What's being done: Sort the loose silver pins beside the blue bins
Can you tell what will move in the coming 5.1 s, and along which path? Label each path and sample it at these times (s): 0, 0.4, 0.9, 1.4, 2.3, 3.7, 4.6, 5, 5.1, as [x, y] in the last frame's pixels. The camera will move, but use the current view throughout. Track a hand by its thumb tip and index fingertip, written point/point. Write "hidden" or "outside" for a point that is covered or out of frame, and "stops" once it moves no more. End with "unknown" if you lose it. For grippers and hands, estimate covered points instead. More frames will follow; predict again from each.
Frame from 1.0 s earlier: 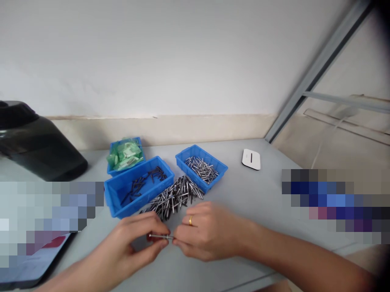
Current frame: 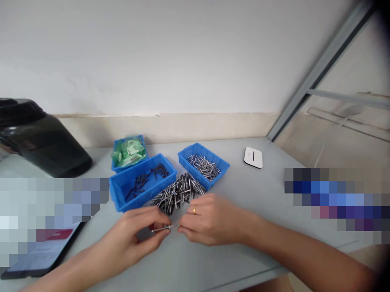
silver pin: [162, 229] [162, 226] [168, 226] [165, 221] [164, 218] hidden hidden hidden hidden
left hand: [165, 228]/[168, 233] [165, 226]/[170, 231] [165, 226]/[168, 232] [161, 225]/[168, 227] [161, 220]/[167, 223] [161, 223]/[163, 232] [165, 223]/[169, 223] [158, 221]/[157, 224] [157, 220]/[157, 223]
right hand: [182, 230]/[193, 228] [183, 230]/[194, 229] [182, 235]/[185, 231] [184, 229]/[190, 229] [184, 229]/[183, 229] [183, 224]/[171, 214] [208, 160]/[206, 152] [187, 210]/[187, 210] [190, 206]/[189, 207]

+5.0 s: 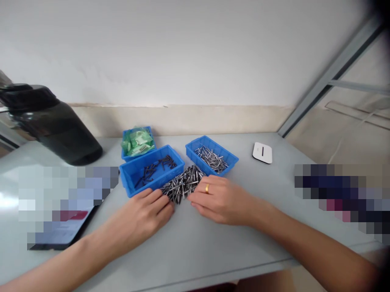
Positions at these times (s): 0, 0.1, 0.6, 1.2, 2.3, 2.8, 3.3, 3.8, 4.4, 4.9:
dark metal pin: hidden hidden hidden [183, 219] [184, 220] [183, 217] [185, 230] [184, 213] [180, 212] [181, 222]
left hand: [166, 213]/[165, 216] [165, 211]/[165, 215] [167, 213]/[167, 216] [175, 232]/[184, 233] [176, 223]/[182, 223] [174, 224]/[181, 223] [179, 234]/[188, 241] [175, 219]/[185, 214] [175, 218]/[184, 205] [178, 226]/[190, 211]
right hand: [196, 204]/[195, 204] [198, 200]/[197, 201] [198, 201]/[199, 201] [188, 227]/[192, 220] [191, 222]/[202, 222] [189, 226]/[201, 222] [188, 233]/[198, 228] [193, 220]/[200, 221] [189, 230]/[190, 223] [190, 222]/[196, 226]

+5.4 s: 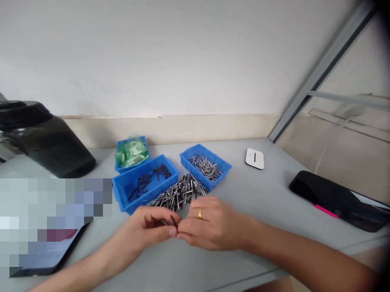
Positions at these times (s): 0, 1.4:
left hand: [179, 230]/[180, 232] [162, 222]/[167, 227]
right hand: [181, 235]/[185, 232] [190, 224]/[190, 226]

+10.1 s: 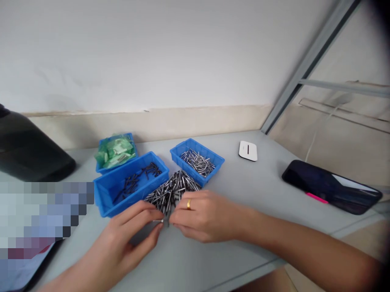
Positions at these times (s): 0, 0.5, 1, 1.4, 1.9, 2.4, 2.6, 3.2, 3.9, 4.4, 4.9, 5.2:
silver pin: [158, 221] [158, 224] [155, 214] [157, 219] [162, 218] [166, 228] [169, 233] [168, 226] [168, 228] [165, 216] stops
left hand: [157, 227]/[165, 224] [156, 227]/[158, 232] [158, 220]/[162, 220] [158, 219]/[159, 224] [159, 221]/[163, 223] [163, 233]/[170, 240] [164, 234]/[169, 240] [160, 234]/[168, 230] [161, 231]/[168, 233] [155, 225]/[164, 222] [155, 223]/[162, 222] [156, 222]/[162, 221]
right hand: [178, 226]/[177, 226] [179, 226]/[162, 218] [181, 228]/[171, 225] [178, 225]/[170, 218] [175, 226]/[183, 221] [175, 237]/[175, 234] [176, 236]/[174, 233] [177, 228]/[185, 227] [175, 235]/[183, 229] [180, 218]/[189, 216] [180, 214]/[187, 213] [184, 215]/[177, 215]

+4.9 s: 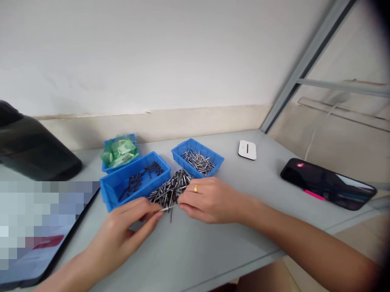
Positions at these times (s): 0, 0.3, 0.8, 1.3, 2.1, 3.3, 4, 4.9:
left hand: [157, 216]/[164, 214] [158, 214]/[164, 213] [161, 215]/[166, 210] [169, 229]/[176, 227] [164, 213]/[170, 206] [162, 213]/[160, 214] [162, 212]/[157, 215] [160, 209]/[156, 209]
right hand: [181, 206]/[187, 206] [185, 207]/[178, 207] [184, 218]/[187, 215] [192, 176]/[192, 171] [182, 215]/[185, 213] [184, 212]/[186, 211] stops

